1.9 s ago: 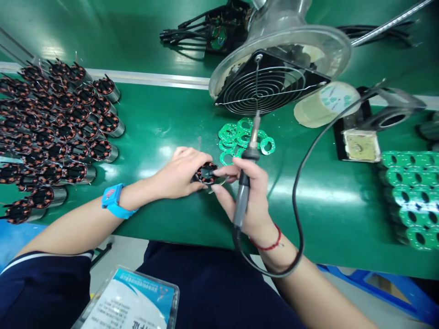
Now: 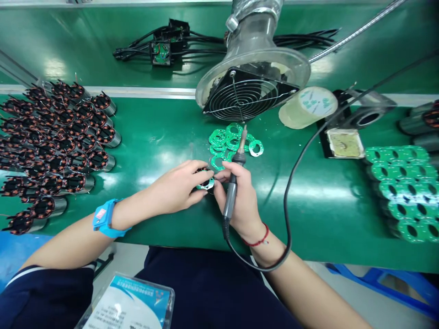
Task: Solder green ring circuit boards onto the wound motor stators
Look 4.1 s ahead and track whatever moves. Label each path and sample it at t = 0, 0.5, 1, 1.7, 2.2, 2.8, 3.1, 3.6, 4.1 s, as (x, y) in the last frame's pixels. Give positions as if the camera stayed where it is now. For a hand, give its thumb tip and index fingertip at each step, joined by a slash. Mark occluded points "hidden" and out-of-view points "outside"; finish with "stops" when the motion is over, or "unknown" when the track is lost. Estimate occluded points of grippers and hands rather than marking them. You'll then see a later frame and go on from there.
soldering iron: (233, 185) (232, 186) (224, 178) (220, 194) (270, 199) (272, 198) (271, 198) (215, 183) (234, 181)
copper-wound motor stator: (204, 183) (202, 176) (200, 174) (198, 175) (198, 175) (198, 174) (199, 174) (199, 173) (209, 169)
green ring circuit board: (206, 181) (204, 172) (203, 172) (201, 170) (202, 171) (201, 171) (202, 171) (201, 171) (211, 166)
left hand: (204, 190)/(215, 177) (204, 179)/(214, 163) (181, 182)/(183, 177) (193, 169)/(191, 171) (184, 170)/(186, 172) (184, 171)/(186, 173) (184, 171)/(185, 172) (186, 169)/(186, 171) (196, 177)/(193, 173)
right hand: (216, 182)/(220, 164) (213, 183)/(217, 165) (200, 180)/(204, 162) (204, 182)/(198, 169) (237, 187)/(228, 178) (237, 184)/(230, 175) (236, 184)/(233, 172) (203, 182)/(194, 158) (208, 177)/(218, 154)

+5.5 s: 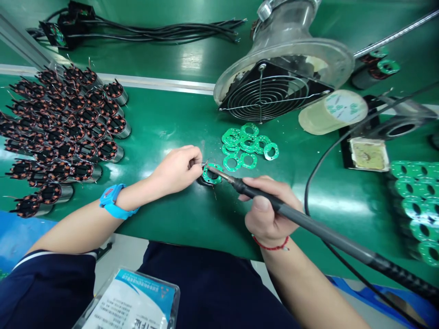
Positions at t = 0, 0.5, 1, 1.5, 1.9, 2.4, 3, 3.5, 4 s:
soldering iron: (292, 213) (288, 214) (226, 188) (241, 182) (233, 188) (244, 203) (293, 216) (289, 208) (245, 192)
copper-wound motor stator: (209, 176) (209, 176) (209, 175) (217, 171) (209, 178) stops
left hand: (193, 167)/(195, 170) (193, 166)/(195, 170) (195, 165)/(196, 168) (200, 173)/(202, 178) (206, 171)/(204, 171) (205, 171)/(202, 174) (201, 170)/(198, 173) (199, 169)/(198, 174) (202, 186)/(212, 165)
right hand: (248, 196)/(238, 180) (245, 195)/(240, 181) (212, 183)/(206, 157) (216, 182)/(225, 154) (209, 188)/(213, 159) (221, 185)/(217, 167) (253, 197)/(243, 185) (253, 186)/(265, 161) (220, 182)/(229, 159)

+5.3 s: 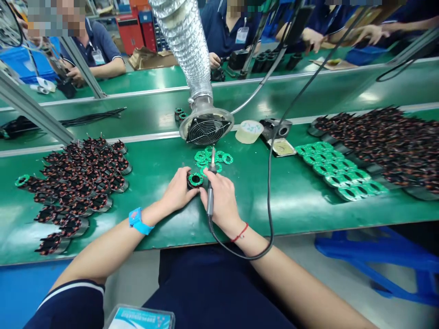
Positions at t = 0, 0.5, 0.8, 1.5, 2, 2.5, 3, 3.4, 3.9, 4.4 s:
soldering iron: (211, 190) (211, 198) (204, 191) (260, 150) (274, 149) (267, 171) (226, 177) (212, 179) (252, 183) (251, 185)
copper-wound motor stator: (195, 182) (193, 183) (192, 175) (159, 119) (140, 124) stops
green ring circuit board: (195, 179) (194, 179) (193, 171) (159, 116) (138, 121) stops
copper-wound motor stator: (120, 147) (120, 147) (120, 147) (120, 147) (141, 155) (164, 163) (167, 177) (188, 176) (191, 175) (195, 175)
left hand: (195, 189)/(192, 171) (193, 187)/(190, 173) (192, 187)/(188, 169) (157, 135)/(151, 131) (128, 135)/(121, 131) (169, 167)/(164, 165) (168, 187)/(160, 175) (188, 184)/(190, 171) (192, 183)/(197, 167) (195, 183)/(199, 167)
right hand: (201, 188)/(199, 173) (199, 188)/(203, 172) (197, 191)/(198, 174) (246, 142)/(246, 138) (258, 138)/(258, 128) (247, 158)/(245, 147) (218, 180)/(215, 171) (208, 180)/(201, 172) (231, 180)/(228, 175) (229, 183)/(227, 180)

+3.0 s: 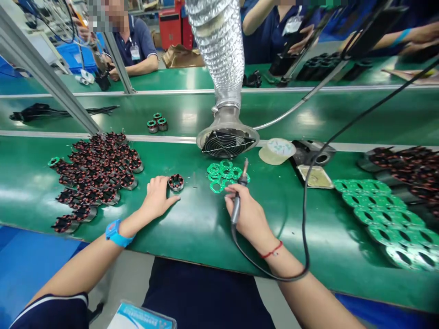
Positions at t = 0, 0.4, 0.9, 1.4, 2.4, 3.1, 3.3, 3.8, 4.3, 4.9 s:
soldering iron: (238, 198) (222, 196) (266, 215) (265, 215) (256, 224) (252, 215) (247, 213) (260, 215) (227, 209) (240, 206)
copper-wound motor stator: (176, 183) (196, 187) (200, 187) (204, 188) (205, 188) (201, 188) (203, 192) (210, 202) (203, 200) (210, 203)
green ring circuit board: (217, 186) (215, 188) (219, 185) (219, 185) (219, 185) (219, 185) (226, 195) (232, 195) (214, 201) (226, 201)
left hand: (175, 193)/(170, 179) (195, 195)/(200, 182) (200, 195)/(208, 180) (202, 196)/(210, 180) (203, 196)/(211, 181) (204, 196)/(204, 182) (207, 202)/(207, 186) (208, 215)/(212, 189) (202, 211)/(210, 181) (200, 197)/(200, 197)
right hand: (228, 199)/(227, 189) (217, 195)/(212, 185) (241, 204)/(239, 198) (240, 206)/(238, 201) (235, 211)/(234, 205) (236, 204)/(233, 190) (229, 202)/(232, 190) (236, 203)/(249, 191) (210, 206)/(216, 190) (218, 206)/(225, 187)

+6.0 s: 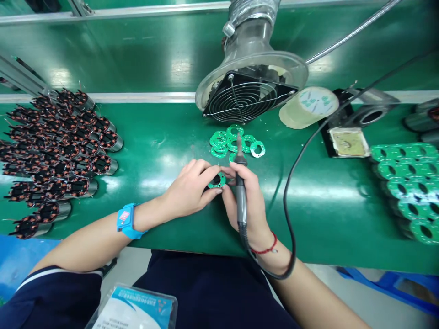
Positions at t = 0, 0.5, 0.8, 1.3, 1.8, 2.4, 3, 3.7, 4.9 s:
soldering iron: (241, 190) (248, 195) (242, 188) (223, 186) (240, 202) (279, 208) (225, 192) (227, 184) (283, 206)
copper-wound motor stator: (213, 182) (213, 181) (210, 180) (205, 180) stops
green ring circuit board: (217, 179) (216, 179) (213, 177) (209, 177) stops
left hand: (222, 189)/(222, 173) (219, 187)/(225, 174) (211, 191)/(211, 165) (199, 175)/(199, 178) (194, 174)/(194, 179) (192, 175)/(193, 180) (192, 178)/(191, 182) (193, 172)/(194, 178) (194, 169)/(195, 174)
right hand: (224, 185)/(228, 164) (225, 186)/(232, 168) (221, 187)/(224, 163) (202, 186)/(202, 163) (218, 187)/(214, 170) (245, 198)/(236, 188) (208, 187)/(202, 167) (205, 185)/(208, 161) (246, 193)/(237, 175)

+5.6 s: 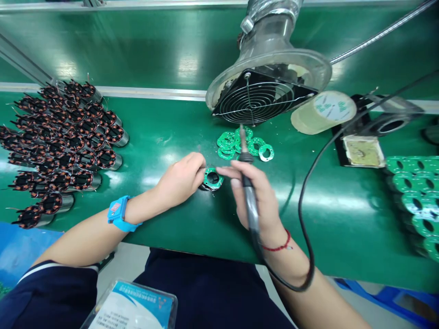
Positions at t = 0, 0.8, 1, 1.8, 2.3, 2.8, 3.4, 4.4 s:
soldering iron: (250, 194) (242, 185) (241, 184) (230, 198) (281, 214) (284, 221) (240, 186) (228, 191)
copper-wound motor stator: (209, 181) (214, 174) (212, 175) (204, 179) (206, 179) (206, 179) (205, 178) (210, 175)
left hand: (200, 169)/(200, 174) (204, 170)/(205, 175) (197, 164)/(197, 169) (201, 171)/(200, 175) (199, 167)/(198, 173) (197, 166)/(195, 173) (196, 166)/(199, 167) (209, 183)/(218, 159)
right hand: (230, 183)/(228, 161) (212, 184)/(226, 158) (213, 185)/(226, 160) (209, 188)/(207, 170) (243, 198)/(241, 179) (239, 200)/(234, 188) (213, 181)/(222, 156) (209, 185)/(219, 161)

